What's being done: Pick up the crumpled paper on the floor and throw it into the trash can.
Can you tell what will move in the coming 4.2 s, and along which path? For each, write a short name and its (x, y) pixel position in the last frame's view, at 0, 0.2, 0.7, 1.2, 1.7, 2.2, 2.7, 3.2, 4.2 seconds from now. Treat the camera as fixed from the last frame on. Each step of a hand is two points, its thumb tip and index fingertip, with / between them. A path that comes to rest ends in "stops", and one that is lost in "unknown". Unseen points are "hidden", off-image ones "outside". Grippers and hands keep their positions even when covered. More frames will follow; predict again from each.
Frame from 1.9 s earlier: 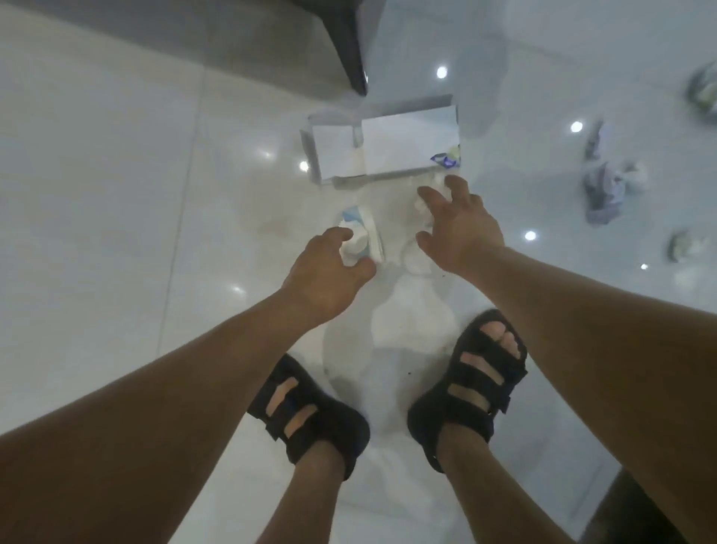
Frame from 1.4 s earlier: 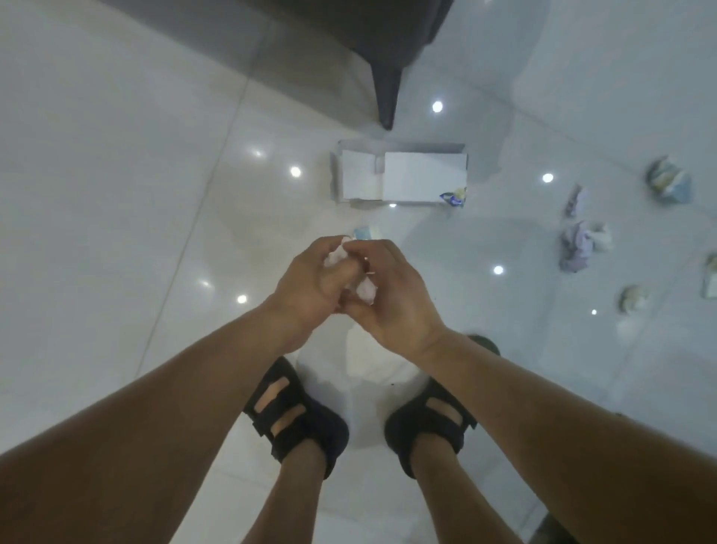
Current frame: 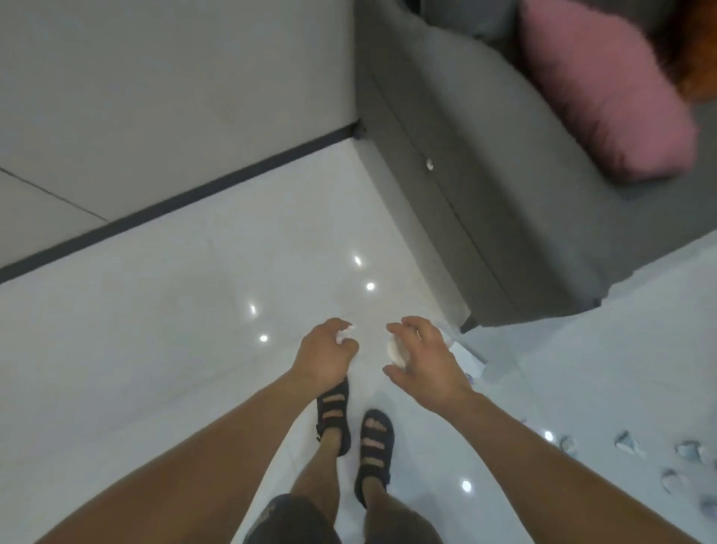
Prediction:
crumpled blue-and-white paper cup: (345, 334) (246, 389) outside hidden hidden hidden hidden outside outside
crushed white paper cup: (397, 350) (345, 375) outside hidden hidden hidden outside outside outside
left hand: (349, 340)/(354, 335) (248, 400)/(257, 380) outside unknown
right hand: (385, 367)/(388, 327) (330, 401)/(331, 343) outside unknown

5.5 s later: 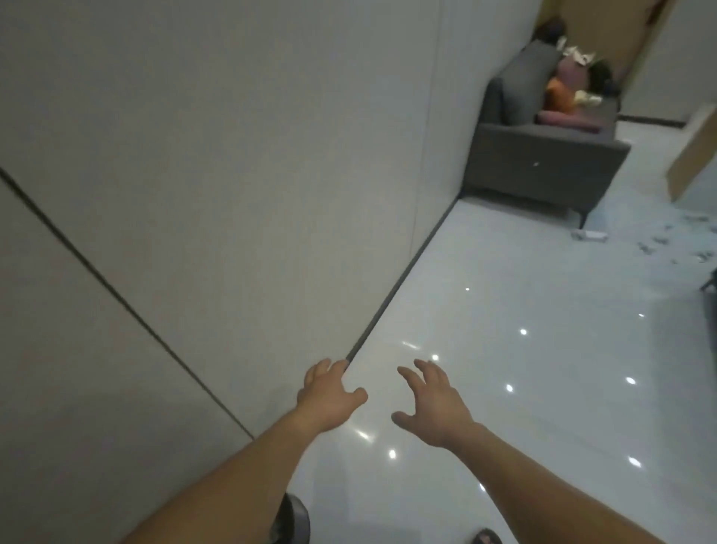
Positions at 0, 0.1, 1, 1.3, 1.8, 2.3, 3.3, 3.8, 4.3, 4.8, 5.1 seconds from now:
large crumpled lilac paper: (645, 248) (645, 248) (645, 248) (645, 248) (645, 248) (645, 248) (645, 248) (645, 248) (647, 236) (648, 224) (621, 230)
left hand: (363, 387)/(343, 356) (407, 366)/(388, 335) (648, 241)/(632, 224) (664, 211)/(652, 199) (708, 169)/(696, 161) outside/(706, 150) (708, 153)/(691, 156) (655, 219)/(644, 221) (647, 237)/(637, 239) (656, 216)/(656, 216) (629, 224)/(628, 227)
right hand: (391, 410)/(402, 361) (436, 390)/(448, 346) (680, 266)/(703, 243) (691, 238)/outside outside outside outside/(716, 162) (665, 233)/(657, 229) (651, 247)/(643, 244) (648, 222)/(644, 216) (629, 232)/(623, 225)

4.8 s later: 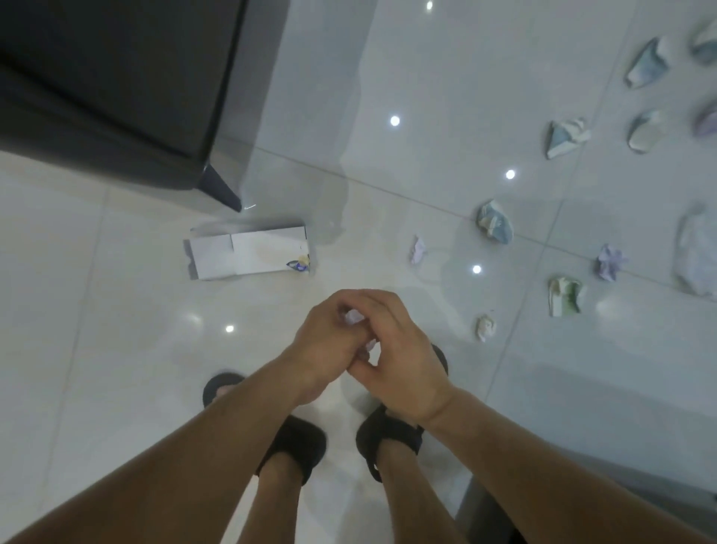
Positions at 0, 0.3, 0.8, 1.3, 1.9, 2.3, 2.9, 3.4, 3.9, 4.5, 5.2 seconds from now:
large crumpled lilac paper: (361, 325) (279, 313) (222, 317) outside hidden hidden hidden hidden hidden hidden outside
white cardboard box: (250, 252) (250, 252) (255, 269) outside hidden hidden hidden hidden hidden hidden outside
left hand: (378, 326)/(386, 315) (296, 309)/(295, 312) (234, 311)/(220, 323) outside unknown
right hand: (343, 347)/(343, 296) (317, 308)/(313, 249) (288, 299)/(284, 244) outside/(24, 379) unknown

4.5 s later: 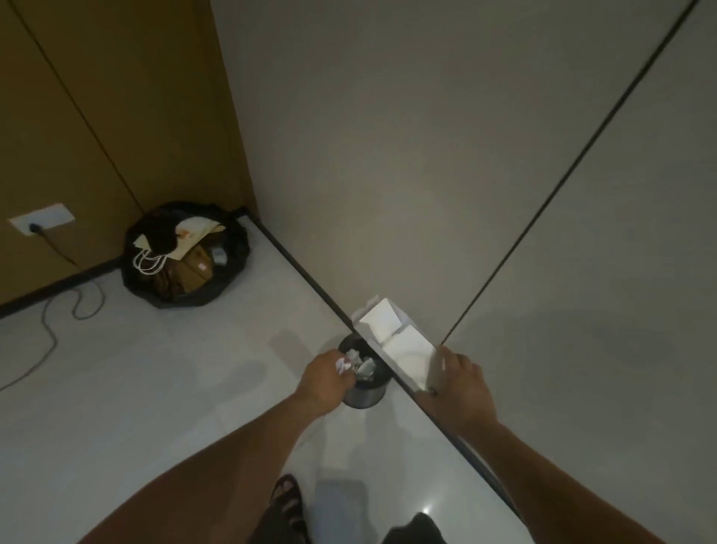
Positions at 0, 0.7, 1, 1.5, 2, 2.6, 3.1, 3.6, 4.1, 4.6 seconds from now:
large crumpled lilac paper: (343, 365) (363, 327) hidden hidden hidden hidden hidden hidden hidden hidden
white cardboard box: (400, 342) (379, 324) (369, 340) (356, 343) (351, 354) (360, 359) (359, 349) (364, 356) (364, 356) hidden
left hand: (349, 374)/(344, 373) (371, 327)/(367, 326) (343, 344)/(342, 341) (319, 354)/(317, 348) (319, 353)/(317, 349) (327, 345)/(323, 339) (333, 340)/(330, 334) (359, 321)/(365, 308) (388, 397)/(409, 382) outside
right hand: (417, 391)/(438, 349) (379, 341)/(398, 324) (365, 356)/(384, 341) (347, 342)/(366, 323) (351, 354)/(355, 335) (356, 356)/(363, 340) (356, 352)/(362, 337) (381, 349)/(404, 345) (402, 471)/(440, 496) outside

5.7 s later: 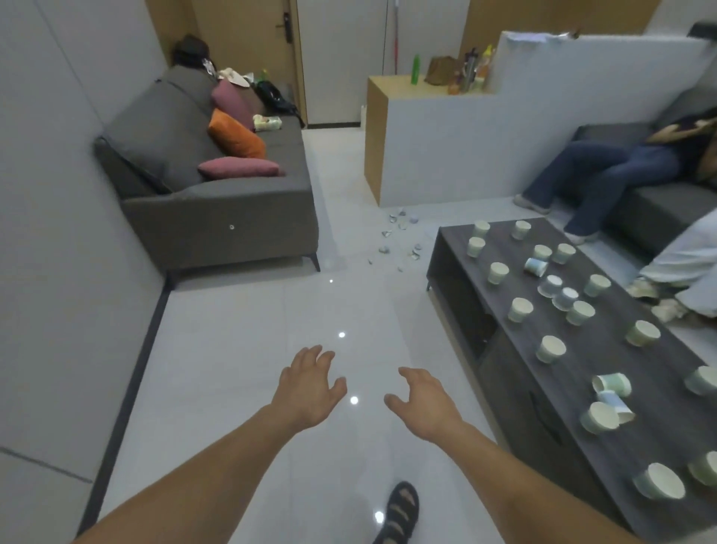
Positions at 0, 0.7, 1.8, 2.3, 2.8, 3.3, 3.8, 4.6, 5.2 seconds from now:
small cream paper wad: (400, 269) (400, 269) (400, 269) (400, 269) (398, 269) (367, 249) (355, 258) (349, 188) (354, 226)
small lilac paper scrap: (370, 262) (370, 262) (370, 262) (370, 262) (370, 262) (370, 262) (370, 263) (358, 175) (340, 208)
left hand: (342, 374)/(329, 347) (379, 216)/(369, 209) (385, 165)/(378, 167) (382, 222)/(378, 225) (384, 261)/(380, 264) (370, 247)/(369, 250) (358, 258)/(356, 259) (352, 185)/(347, 189) (356, 221)/(349, 229)
right hand: (387, 394)/(402, 367) (405, 226)/(414, 218) (402, 175)/(406, 174) (399, 231)/(400, 232) (398, 270)/(398, 270) (372, 254)/(371, 250) (371, 262)/(368, 262) (359, 176)/(352, 174) (347, 209)/(335, 212)

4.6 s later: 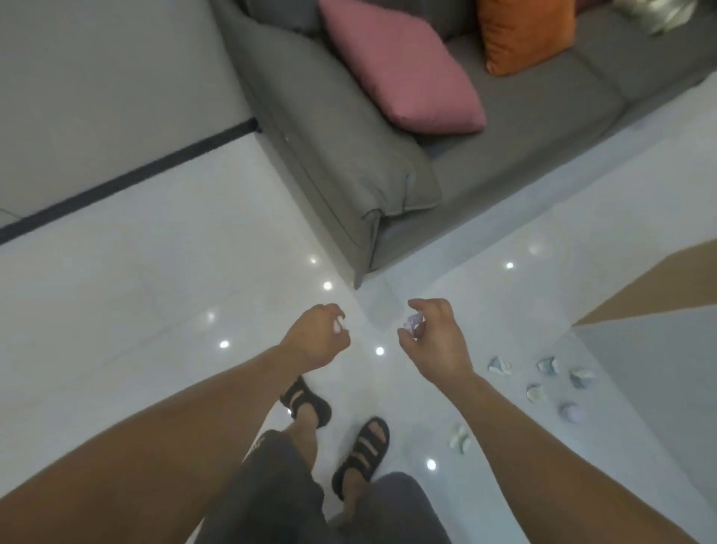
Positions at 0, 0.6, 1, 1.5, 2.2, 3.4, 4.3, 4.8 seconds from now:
small cream paper wad: (338, 324) outside outside outside outside outside hidden hidden
small lilac paper scrap: (414, 324) outside outside outside outside outside hidden hidden
left hand: (346, 331)/(343, 317) outside outside outside outside outside outside outside
right hand: (402, 332)/(408, 307) outside outside outside outside outside outside outside

